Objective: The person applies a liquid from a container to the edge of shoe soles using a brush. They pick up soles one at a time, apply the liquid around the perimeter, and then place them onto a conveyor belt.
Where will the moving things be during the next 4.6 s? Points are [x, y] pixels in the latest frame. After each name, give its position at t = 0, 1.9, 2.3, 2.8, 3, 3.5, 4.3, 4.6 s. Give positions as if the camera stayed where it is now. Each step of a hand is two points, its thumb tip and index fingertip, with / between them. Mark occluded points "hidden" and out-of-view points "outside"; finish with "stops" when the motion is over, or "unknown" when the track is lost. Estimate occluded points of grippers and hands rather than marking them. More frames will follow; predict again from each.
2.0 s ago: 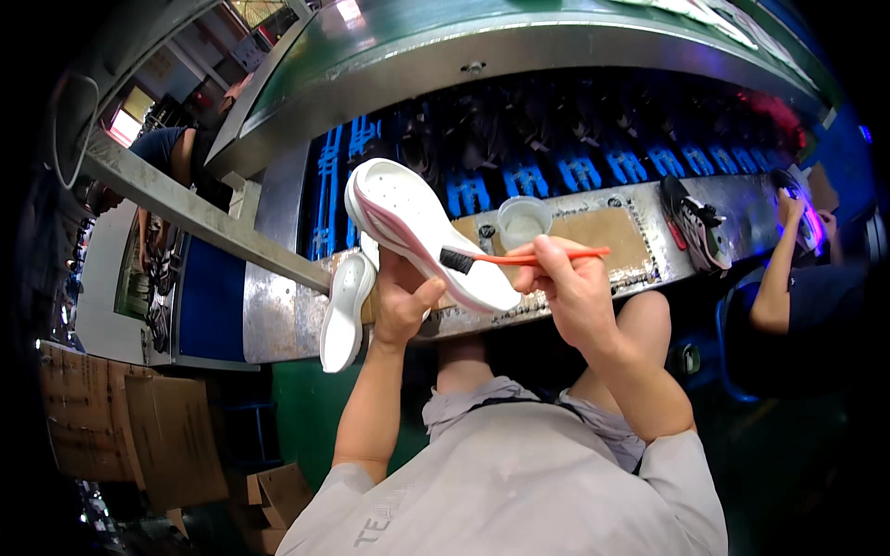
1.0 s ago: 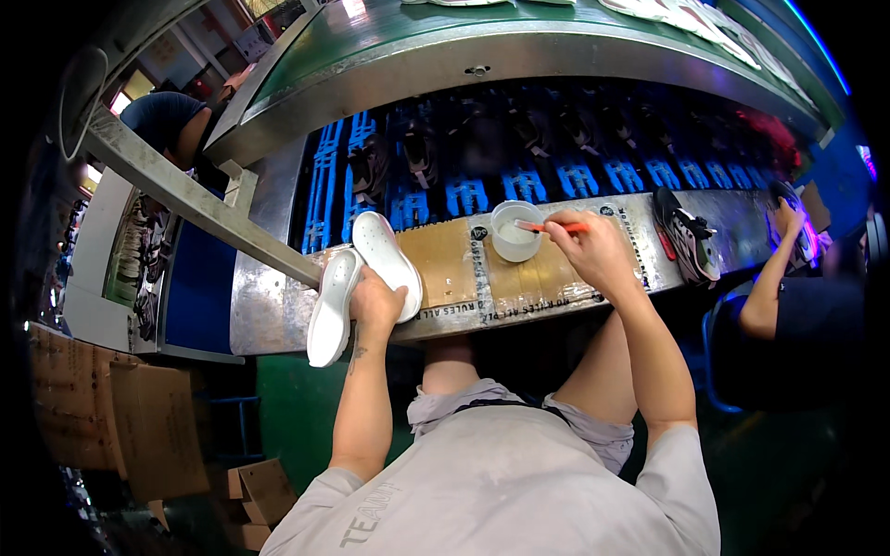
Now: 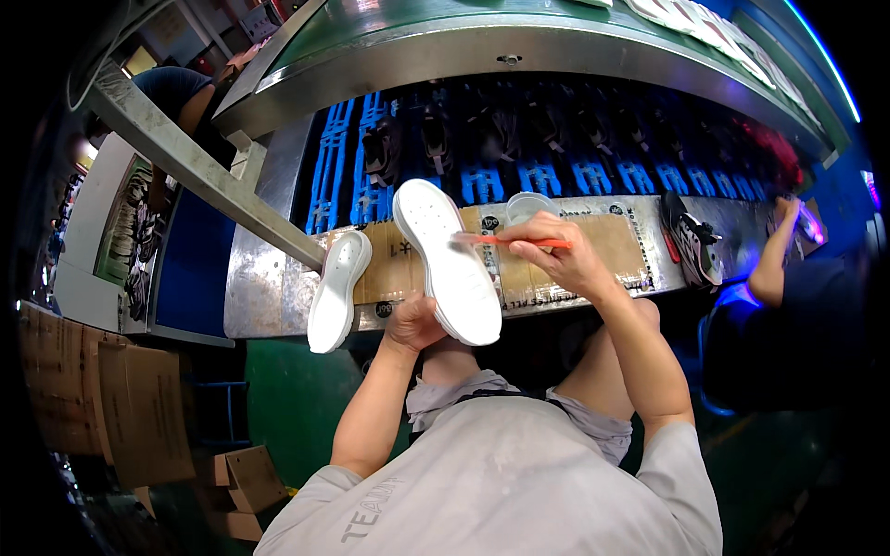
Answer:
orange-handled brush: [512, 240] [548, 243] [616, 254] [595, 264] [581, 238] [561, 207] [517, 247] [517, 245]
white shoe sole with pink stripe: [446, 261] [442, 253] [490, 52] hidden hidden hidden hidden hidden
white shoe sole with pink stripe: [338, 291] [338, 291] [338, 291] [338, 291] [338, 289] [361, 295] [425, 339] [423, 305]
left hand: [432, 300]/[466, 262] [461, 270]/[436, 220] [390, 56]/[509, 65] [374, 116]/[393, 112] [342, 269]/[325, 260] [351, 308]/[370, 270] [385, 307]/[461, 325] [384, 285]/[451, 279]
right hand: [513, 248]/[507, 237] [574, 218]/[539, 235] [639, 259]/[618, 250] [611, 265]/[591, 260] [590, 236]/[576, 233] [559, 200]/[559, 207] [517, 242]/[507, 245] [519, 243]/[512, 245]

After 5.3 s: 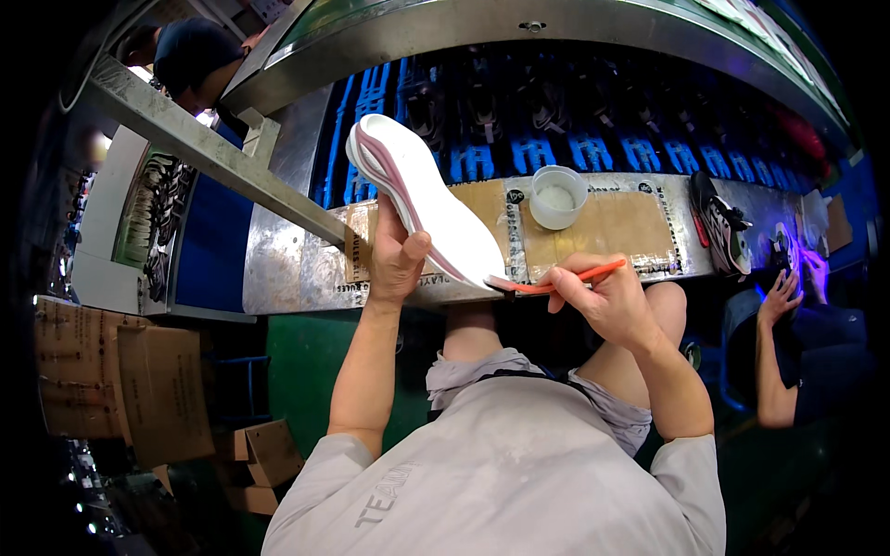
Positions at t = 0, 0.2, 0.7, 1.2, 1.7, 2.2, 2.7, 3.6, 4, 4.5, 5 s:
orange-handled brush: [556, 282] [551, 270] [566, 211] [626, 211] [623, 217] [623, 215] [609, 229] [612, 210] [613, 203] [622, 217] [571, 191]
white shoe sole with pink stripe: [424, 204] [422, 198] [450, 210] outside outside outside outside hidden hidden outside outside
left hand: [423, 234]/[411, 172] [452, 250]/[407, 171] [485, 266]/[441, 188] outside outside outside outside outside outside outside [620, 67]/[634, 50]
right hand: [552, 276]/[546, 288] [551, 256]/[535, 277] [591, 194]/[555, 202] [623, 221]/[625, 211] [617, 228]/[619, 218] [617, 225]/[620, 215] [606, 247]/[613, 226] [606, 226]/[604, 219] [601, 226]/[603, 219] [615, 232]/[624, 217] [565, 210]/[578, 176]

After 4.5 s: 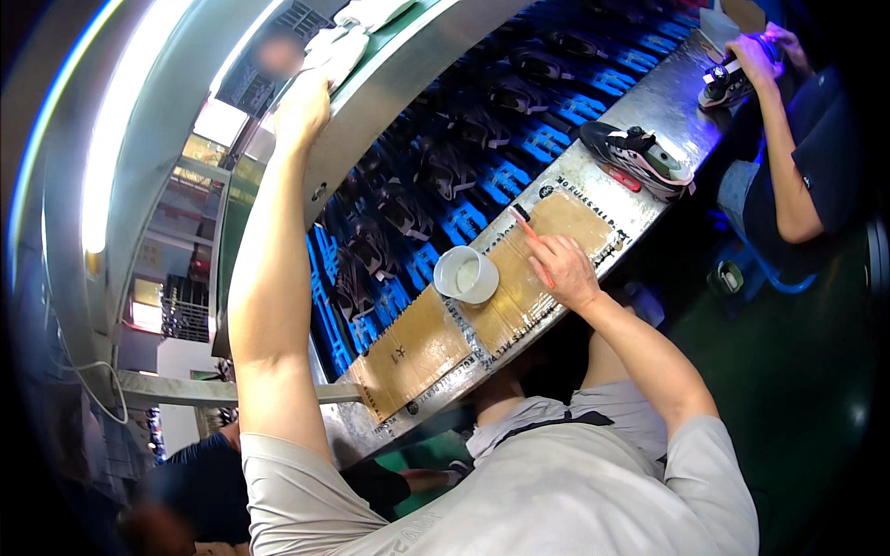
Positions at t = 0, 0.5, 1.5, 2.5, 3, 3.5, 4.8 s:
orange-handled brush: [533, 243] [464, 265] stops
white shoe sole with pink stripe: [334, 58] [309, 83] hidden hidden hidden hidden hidden
left hand: [330, 80]/[325, 83] [365, 184]/[359, 161] [526, 388]/[515, 394] [528, 381]/[524, 387] [522, 381]/[517, 387] [520, 383]/[514, 388] [522, 377]/[519, 371]
right hand: [534, 262]/[531, 244] [474, 283]/[459, 252] [615, 342]/[603, 334] [607, 337]/[598, 337] [612, 333]/[603, 333] [648, 312]/[636, 309] [616, 333]/[607, 332]

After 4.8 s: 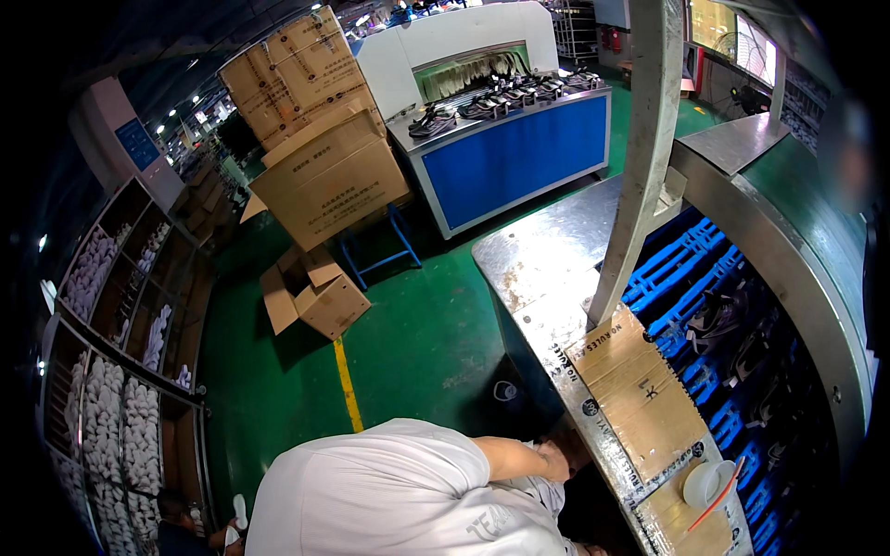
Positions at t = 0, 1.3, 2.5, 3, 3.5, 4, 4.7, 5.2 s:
white shoe sole with pink stripe: hidden hidden hidden hidden hidden [445, 303] [607, 311] [578, 296]
white shoe sole with pink stripe: hidden hidden hidden hidden hidden [473, 308] [627, 350] [641, 391]
left hand: [572, 467]/[576, 460] [569, 470]/[560, 460] [569, 473]/[561, 460] [568, 474]/[560, 462] [567, 470]/[557, 458] [558, 471]/[550, 460] [606, 383]/[614, 357] [571, 319]/[573, 316]
right hand: outside/[594, 548] outside/[595, 546] outside/[596, 548] outside/[592, 548] [593, 554]/[593, 546] [589, 554]/[588, 546] outside [693, 507]/[724, 487]

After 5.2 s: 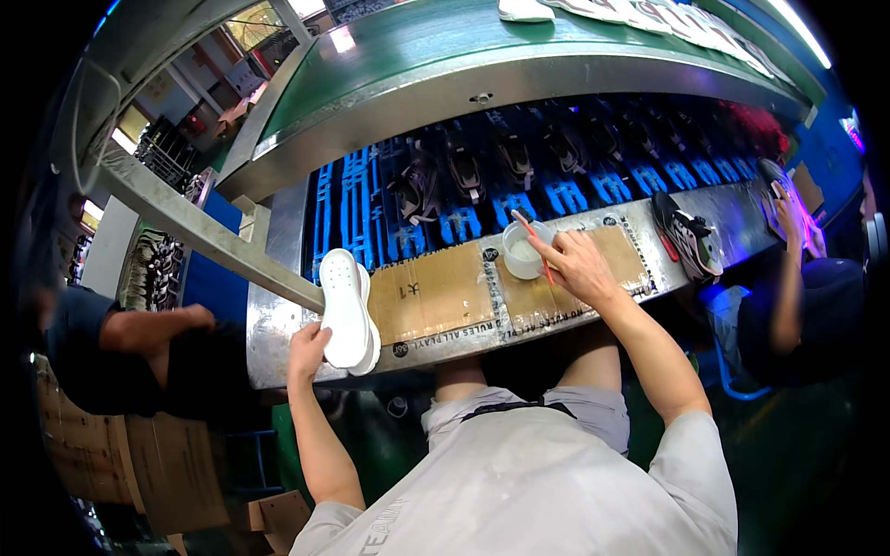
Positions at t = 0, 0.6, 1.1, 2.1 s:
orange-handled brush: [535, 245] [554, 230] [558, 229] [515, 282]
white shoe sole with pink stripe: [342, 307] [448, 328] [438, 298] [400, 262]
left hand: [328, 335]/[330, 331] [398, 344]/[453, 334] [445, 349]/[456, 306] [443, 331]/[432, 271]
right hand: [548, 271]/[536, 237] [553, 224]/[554, 228] [562, 227]/[563, 226] [520, 283]/[512, 277]

